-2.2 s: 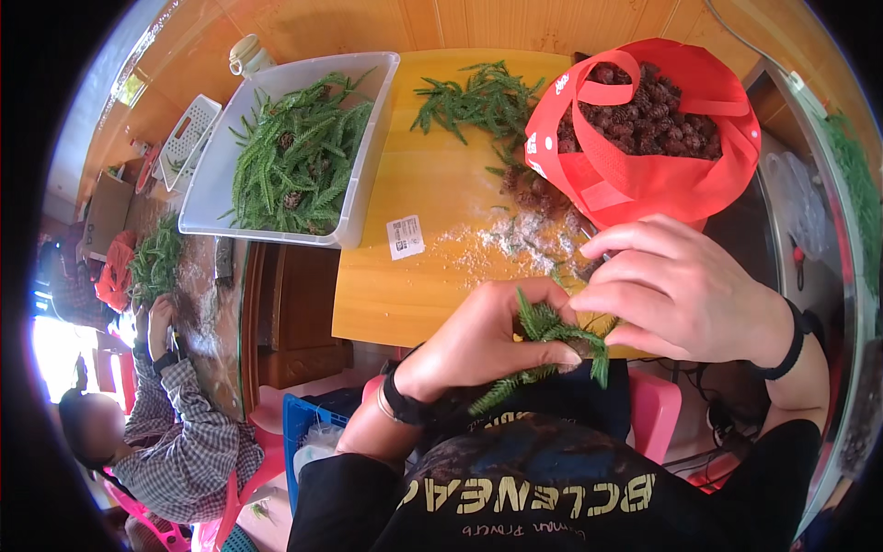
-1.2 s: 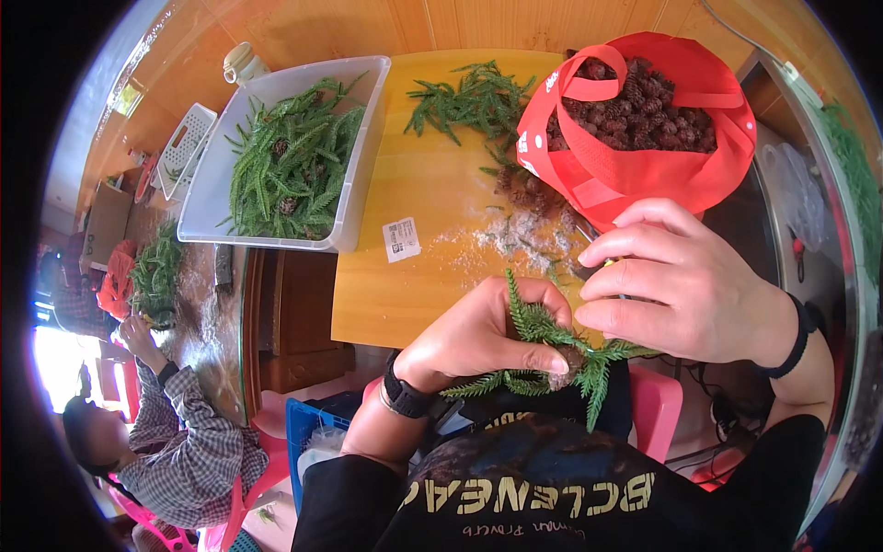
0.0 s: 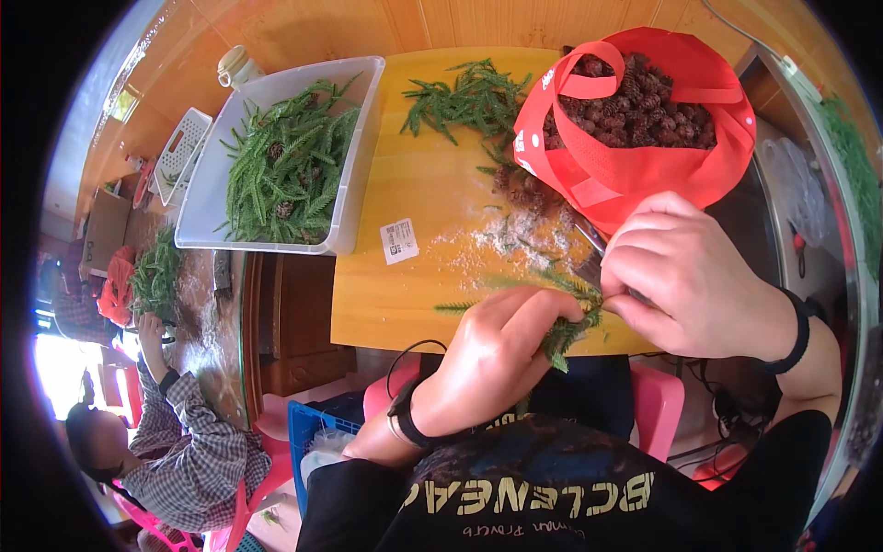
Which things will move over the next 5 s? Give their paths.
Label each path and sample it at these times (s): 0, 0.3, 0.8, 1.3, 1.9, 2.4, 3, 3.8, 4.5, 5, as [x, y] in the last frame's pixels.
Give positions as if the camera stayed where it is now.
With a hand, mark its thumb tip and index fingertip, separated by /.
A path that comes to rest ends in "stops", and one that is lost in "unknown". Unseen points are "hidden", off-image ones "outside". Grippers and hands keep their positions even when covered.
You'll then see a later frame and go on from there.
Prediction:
green pine sprig with pine cone: [568, 317] [566, 355] [565, 334] [565, 353] [567, 360] [566, 336] [571, 328] [561, 340] [552, 330] [554, 310]
yellow and black needle-nose pliers: [589, 236] [589, 236] [589, 236] [589, 236] [589, 236] [589, 236] [589, 236] [589, 236] [617, 267] [612, 268]
left hand: [568, 342]/[565, 317] [571, 373]/[563, 334] [573, 352]/[569, 323] [573, 372]/[566, 331] [568, 382]/[570, 341] [575, 356]/[567, 327] [576, 351]/[564, 314] [558, 361]/[553, 321] [558, 355]/[547, 314] [550, 330]/[547, 311]
right hand: [626, 311]/[629, 292] [618, 325]/[612, 305] [624, 315]/[632, 298] [628, 318]/[620, 301] [627, 325]/[629, 317] [628, 307]/[632, 283] [645, 300]/[648, 296] [667, 278]/[634, 284] [630, 287]/[638, 270] [613, 308]/[629, 245]

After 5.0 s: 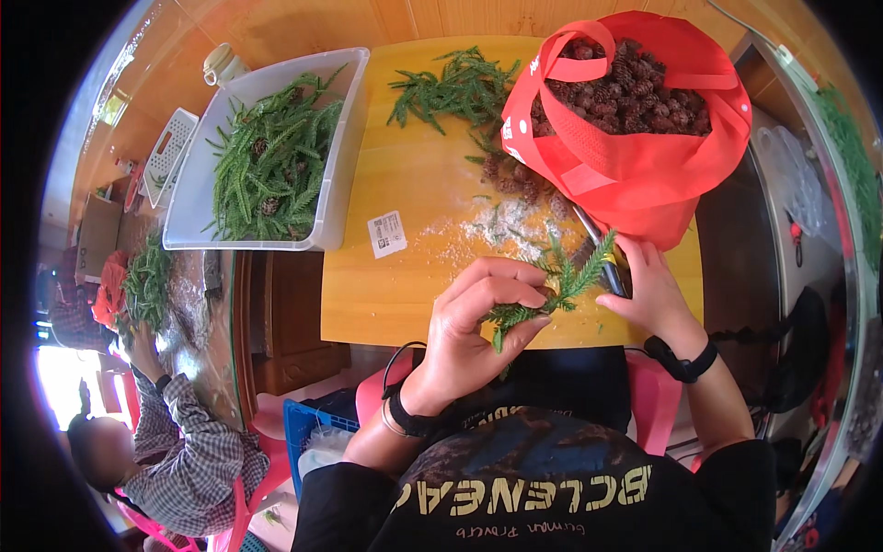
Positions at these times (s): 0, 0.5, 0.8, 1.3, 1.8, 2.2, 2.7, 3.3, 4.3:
green pine sprig with pine cone: [544, 301] [530, 286] [531, 295] [530, 299] [532, 299] [529, 294] [532, 288] [536, 279] [522, 292]
yellow and black needle-nose pliers: [604, 257] [614, 261] [656, 260] [639, 289] [642, 287] [643, 284] [644, 279] [647, 279] [630, 284]
left hand: [541, 321]/[536, 303] [530, 314]/[534, 303] [535, 311]/[526, 290] [534, 303]/[528, 287] [546, 314]/[531, 279] [544, 312]/[523, 288] [547, 301]/[528, 277] [536, 273]/[529, 258] [532, 298]/[513, 278]
right hand: [607, 298]/[622, 233] [631, 289]/[635, 252] [671, 301]/[677, 293] [662, 330]/[688, 313] [661, 320]/[687, 310] [668, 314]/[692, 309] [675, 312]/[698, 305] [670, 313]/[696, 306] [659, 326]/[685, 308]

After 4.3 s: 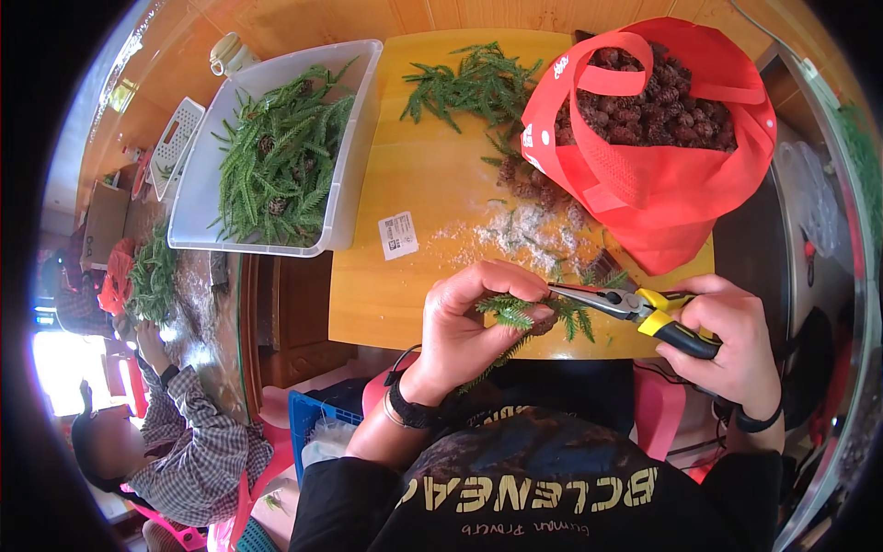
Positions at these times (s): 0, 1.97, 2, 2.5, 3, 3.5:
green pine sprig with pine cone: [535, 312] [552, 299] [553, 297] [533, 301] [508, 301] [509, 304]
yellow and black needle-nose pliers: [644, 309] [659, 355] [658, 354] [654, 372] [638, 298] [639, 299]
left hand: [545, 317]/[527, 297] [555, 343]/[537, 336] [557, 345]/[538, 338] [540, 334]/[515, 330] [522, 301]/[492, 290] [529, 306]/[500, 299]
right hand: [668, 350]/[696, 336] [696, 347]/[670, 371] [699, 351]/[674, 378] [706, 389]/[685, 424] [658, 351]/[672, 314] [665, 342]/[683, 319]

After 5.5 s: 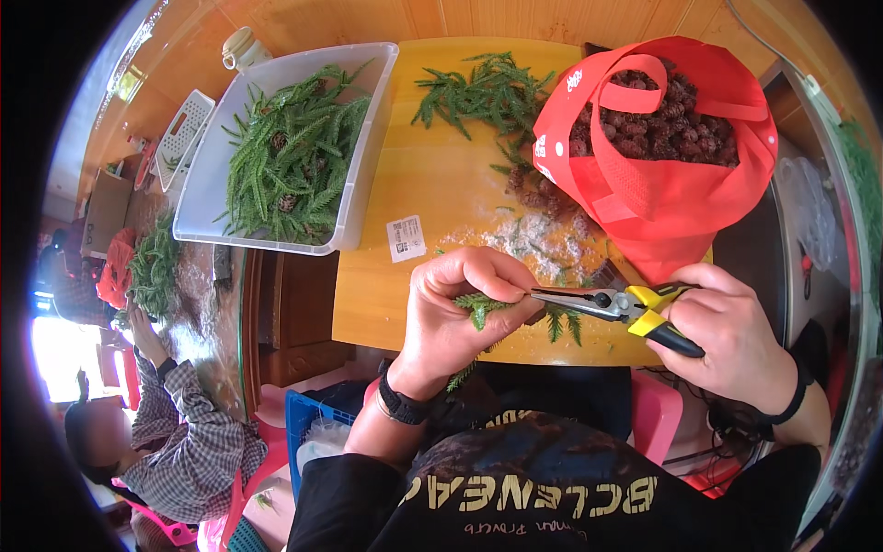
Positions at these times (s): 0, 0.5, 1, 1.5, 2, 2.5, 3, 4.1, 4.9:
green pine sprig with pine cone: [521, 309] [524, 308] [530, 315] [533, 318] [540, 329] [419, 232] [245, 83] hidden hidden
yellow and black needle-nose pliers: [636, 308] [636, 307] [651, 288] [648, 296] [650, 308] [704, 294] [696, 302] [695, 308] [661, 300]
left hand: [535, 310]/[506, 302] [534, 305]/[506, 295] [524, 311]/[506, 292] [530, 315]/[521, 300] [538, 321]/[529, 298] [396, 212]/[380, 152] [220, 84]/[219, 75] [345, 128]/[363, 83] [550, 216]/[545, 191]
right hand: [661, 343]/[674, 323] [661, 348]/[685, 334] [667, 341]/[692, 317] [674, 335]/[690, 313] [681, 351]/[707, 322] [716, 333]/[714, 320] [710, 333]/[725, 322] [706, 335]/[721, 329] [683, 335]/[690, 320]

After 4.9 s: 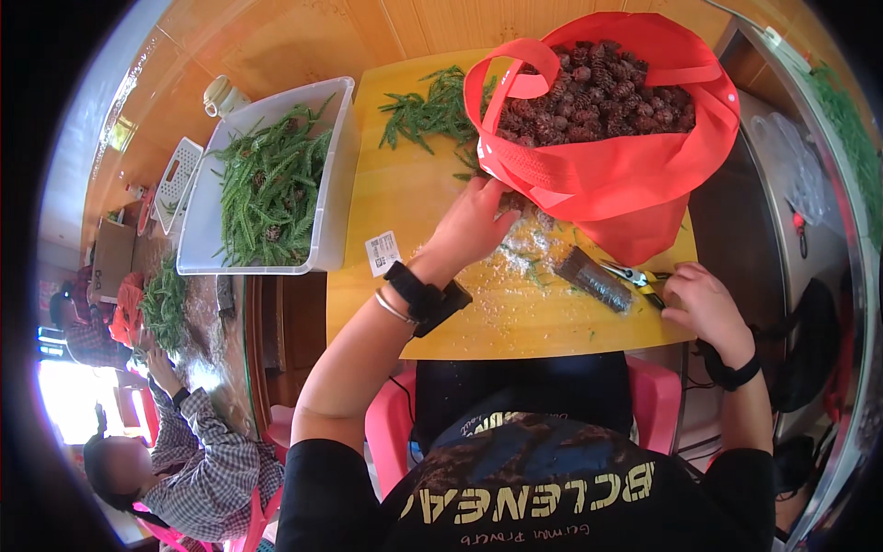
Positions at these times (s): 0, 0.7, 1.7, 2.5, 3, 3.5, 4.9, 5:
small brown pine cone: hidden hidden [486, 281] [504, 281] [510, 259] [487, 266] [500, 278] [501, 279]
thin piece of wire: hidden hidden hidden hidden [523, 256] [511, 258] [515, 273] [516, 275]
left hand: [514, 214]/[506, 191] [488, 216]/[497, 199] [478, 288]/[490, 261] [491, 283]/[500, 262] [496, 264]/[504, 232] [490, 283]/[481, 251] [502, 294]/[491, 265] [498, 290]/[492, 263]
right hand: [670, 313]/[675, 297] [568, 256]/[576, 252] [563, 252]/[566, 243] [551, 241]/[554, 234] [546, 253]/[534, 244] [533, 268]/[518, 254] [524, 281]/[526, 265] [524, 283]/[524, 266]

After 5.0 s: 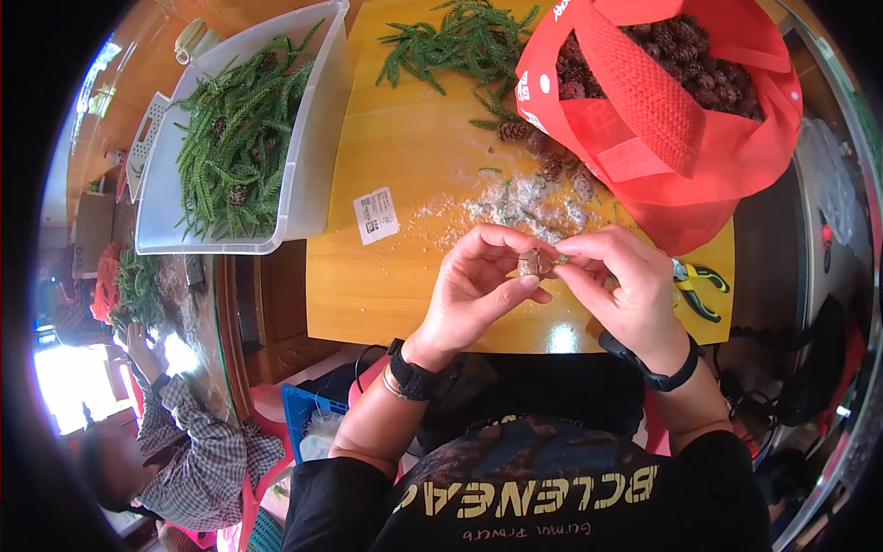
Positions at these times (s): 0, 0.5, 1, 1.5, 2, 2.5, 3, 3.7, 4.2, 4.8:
small brown pine cone: [535, 265] [535, 272] [529, 279] [536, 306] [543, 295] [552, 296] [557, 298] [553, 295] [548, 296] [542, 293]
thin piece of wire: [555, 261] [554, 268] [545, 276] [553, 289] [560, 301] [567, 311] [568, 310] [562, 293] [569, 282] hidden
left hand: [532, 280]/[524, 242] [518, 276]/[528, 249] [503, 265]/[524, 256] [527, 291]/[536, 286] [547, 297]/[551, 284] [547, 294]/[557, 287] [552, 295]/[559, 289] [545, 288]/[550, 286] [543, 299]/[553, 282] [535, 297]/[545, 276]
right hand: [562, 271]/[568, 251] [562, 275]/[565, 252] [558, 285]/[559, 266] [568, 313]/[525, 285] [569, 309]/[538, 263] [568, 278]/[561, 266] [573, 272]/[569, 259] [573, 316]/[556, 265] [593, 287]/[578, 246] [557, 303]/[552, 276]

